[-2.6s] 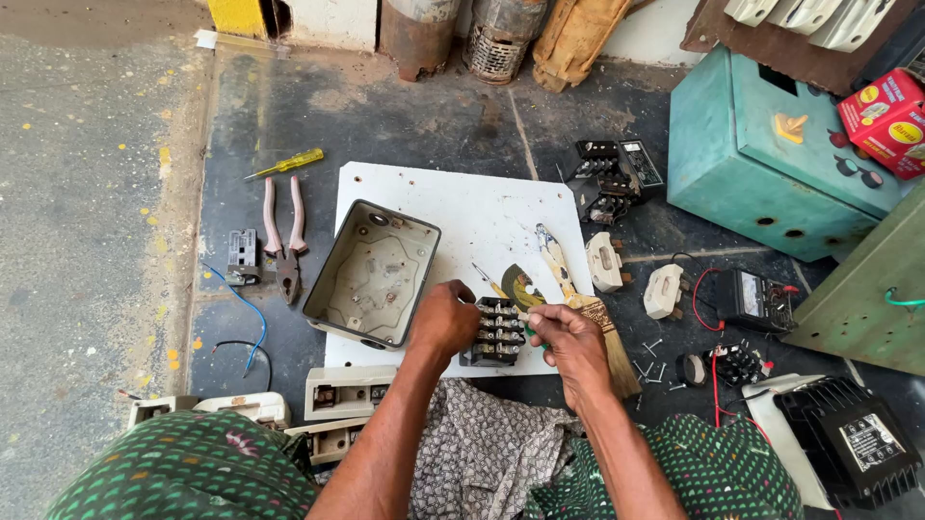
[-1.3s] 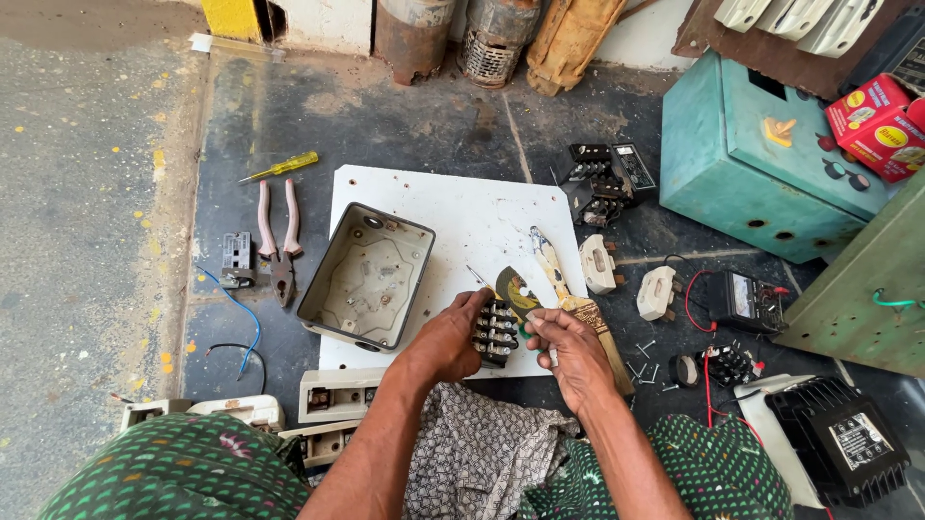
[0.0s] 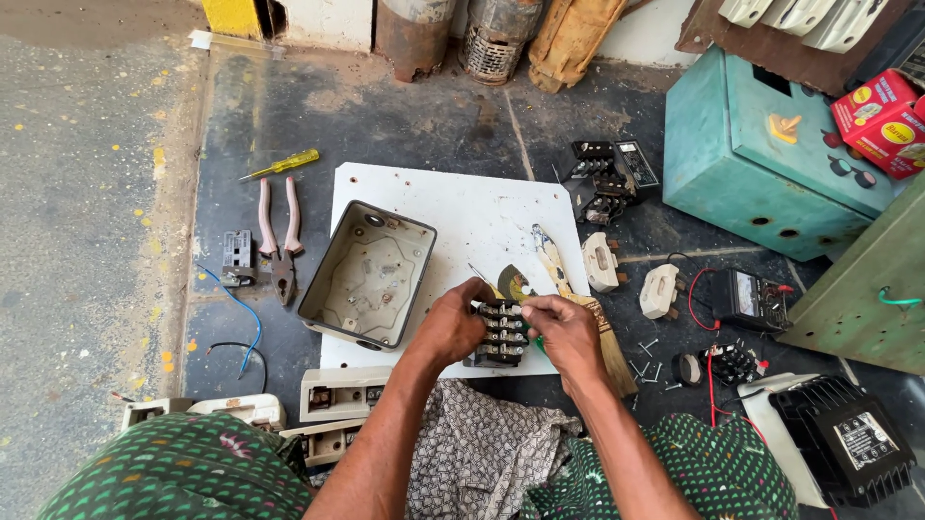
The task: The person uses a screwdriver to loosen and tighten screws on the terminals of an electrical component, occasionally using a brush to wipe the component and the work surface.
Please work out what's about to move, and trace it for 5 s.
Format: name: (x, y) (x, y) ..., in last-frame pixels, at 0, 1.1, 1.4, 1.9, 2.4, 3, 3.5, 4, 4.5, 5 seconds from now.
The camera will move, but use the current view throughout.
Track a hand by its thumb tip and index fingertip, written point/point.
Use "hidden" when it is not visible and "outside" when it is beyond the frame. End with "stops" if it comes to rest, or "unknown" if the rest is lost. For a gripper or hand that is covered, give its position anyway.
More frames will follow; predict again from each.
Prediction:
left hand: (469, 329)/(493, 300) (472, 344)/(501, 302) (467, 348)/(496, 303) (469, 346)/(496, 308) (469, 334)/(497, 307) (469, 330)/(493, 287) (501, 359)/(504, 283) (481, 360)/(511, 282) (471, 370)/(503, 299) (491, 363)/(493, 288)
right hand: (523, 312)/(521, 304) (511, 313)/(510, 305) (512, 313)/(511, 306) (512, 313)/(515, 308) (512, 312)/(513, 308) (525, 305)/(528, 306) (553, 310)/(555, 310) (555, 321)/(557, 323) (530, 335)/(530, 338) (518, 351)/(517, 349)

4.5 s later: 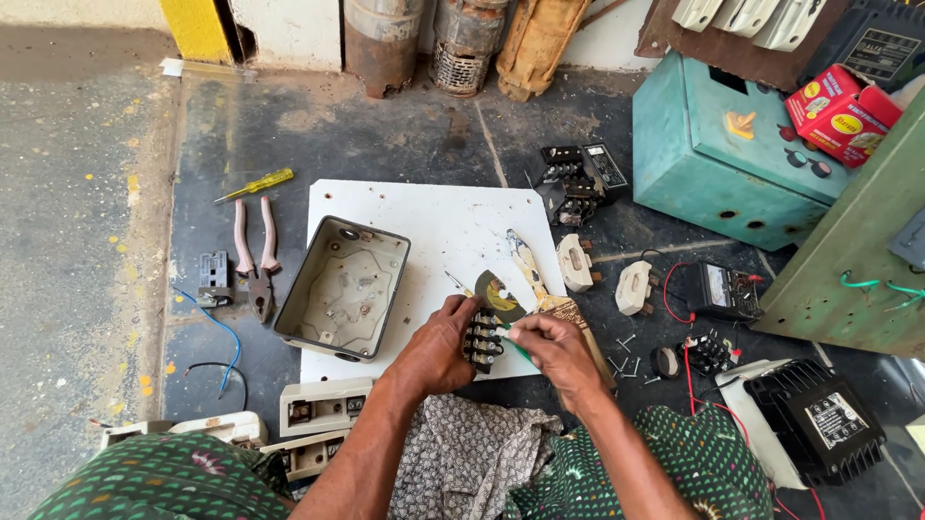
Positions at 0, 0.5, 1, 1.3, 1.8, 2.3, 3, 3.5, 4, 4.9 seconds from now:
left hand: (453, 372)/(482, 301) (473, 364)/(473, 291) (476, 352)/(475, 293) (467, 356)/(474, 292) (469, 332)/(481, 286) (492, 334)/(512, 328) (463, 348)/(469, 325) (466, 345)/(475, 328) (468, 334)/(476, 330) (476, 333)/(482, 335)
right hand: (511, 335)/(512, 338) (500, 351)/(500, 349) (491, 351)/(492, 348) (493, 352)/(493, 351) (517, 308)/(510, 318) (546, 280)/(506, 283) (509, 370)/(492, 348) (511, 365)/(497, 343) (494, 347)/(491, 334) (496, 344)/(496, 327)

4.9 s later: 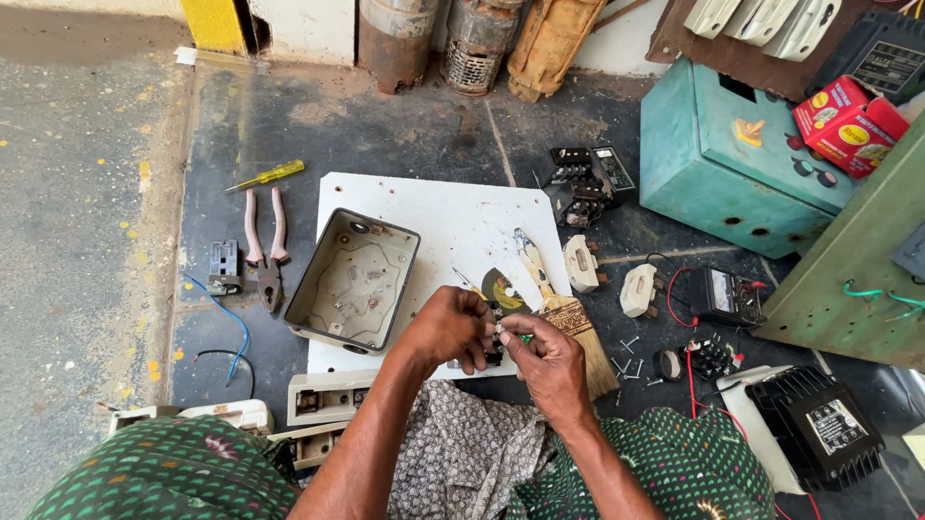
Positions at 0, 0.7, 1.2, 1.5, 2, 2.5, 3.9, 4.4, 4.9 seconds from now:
left hand: (484, 328)/(489, 330) (460, 313)/(466, 307) (453, 336)/(466, 306) (465, 336)/(466, 301) (469, 333)/(465, 302) (455, 322)/(468, 314) (473, 297)/(480, 294) (492, 305)/(494, 314) (471, 308)/(481, 309)
right hand: (503, 340)/(503, 323) (514, 338)/(513, 334) (508, 338)/(503, 334) (502, 340)/(498, 336) (497, 336)/(500, 339) (500, 335)/(504, 340) (540, 323)/(531, 309) (508, 309)/(504, 291) (518, 316)/(510, 311)

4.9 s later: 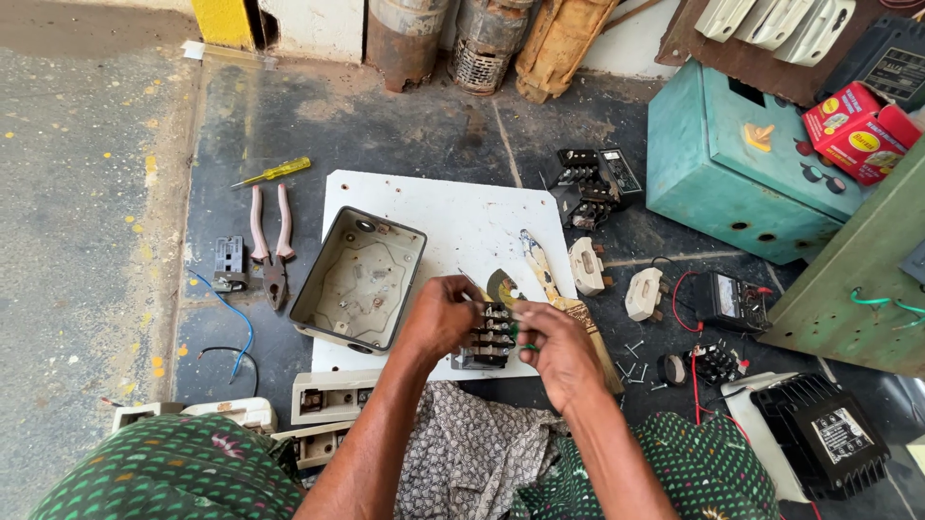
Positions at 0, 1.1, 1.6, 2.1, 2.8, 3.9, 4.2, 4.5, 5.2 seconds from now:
black contactor block with metal terminals: (487, 335) (483, 329) (484, 329) (484, 330) (486, 327) (491, 326) (494, 327) (492, 327) (500, 309)
left hand: (476, 308)/(485, 309) (473, 368)/(480, 338) (471, 377)/(476, 336) (472, 382)/(475, 333) (476, 372)/(479, 332) (476, 335)/(466, 329) (471, 338)/(465, 328) (478, 334)/(469, 336) (481, 322)/(477, 312)
right hand: (523, 317)/(514, 312) (498, 342)/(497, 337) (499, 342)/(498, 342) (502, 341)/(499, 341) (504, 341)/(505, 338) (518, 335)/(518, 338) (530, 326)/(528, 328) (560, 317)/(563, 319) (538, 336)/(532, 301)

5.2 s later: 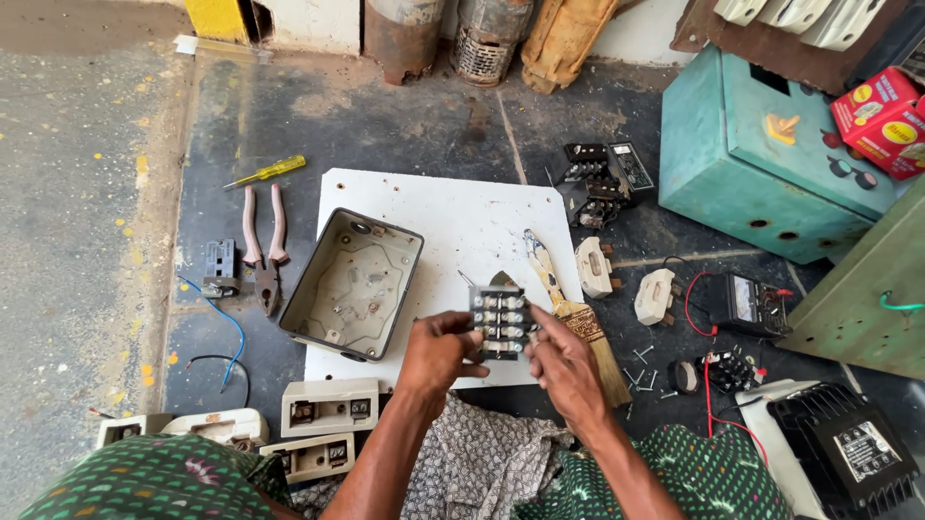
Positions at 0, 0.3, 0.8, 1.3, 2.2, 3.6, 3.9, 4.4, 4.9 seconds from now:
black contactor block with metal terminals: (499, 321) (511, 310) (513, 307) (511, 308) stops
left hand: (479, 333)/(475, 321) (486, 324)/(481, 302) (490, 326)/(485, 302) (489, 326)/(485, 300) (484, 328)/(482, 304) stops
right hand: (539, 348)/(534, 309) (552, 338)/(547, 292) (558, 335)/(553, 293) (554, 336)/(551, 293) (550, 338)/(546, 293) stops

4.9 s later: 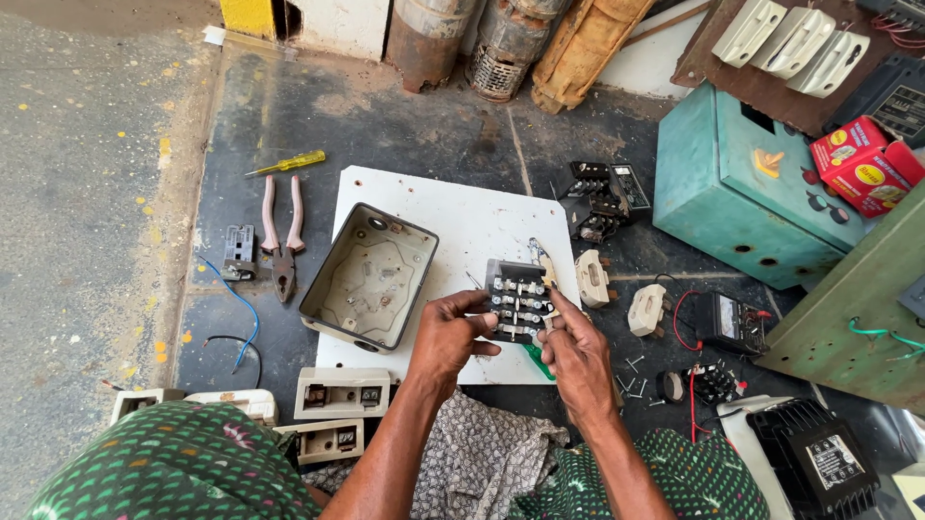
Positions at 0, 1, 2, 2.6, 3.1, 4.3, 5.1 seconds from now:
black contactor block with metal terminals: (517, 302) (509, 300) (490, 307) (479, 319) (475, 322) (482, 327) (488, 335)
green-handled screwdriver: (530, 350) hidden (520, 335) (571, 299) (557, 302) (511, 298) (499, 302)
left hand: (494, 317)/(490, 294) (485, 315)/(484, 295) (471, 321)/(465, 302) (462, 327)/(458, 320) (458, 319)/(457, 326) (481, 312)/(492, 289) (494, 307)/(502, 297)
right hand: (553, 330)/(552, 292) (514, 363)/(508, 355) (539, 361)/(537, 341) (595, 302)/(601, 297) (581, 280)/(596, 255) (521, 280)/(545, 283) (502, 285)/(532, 281)

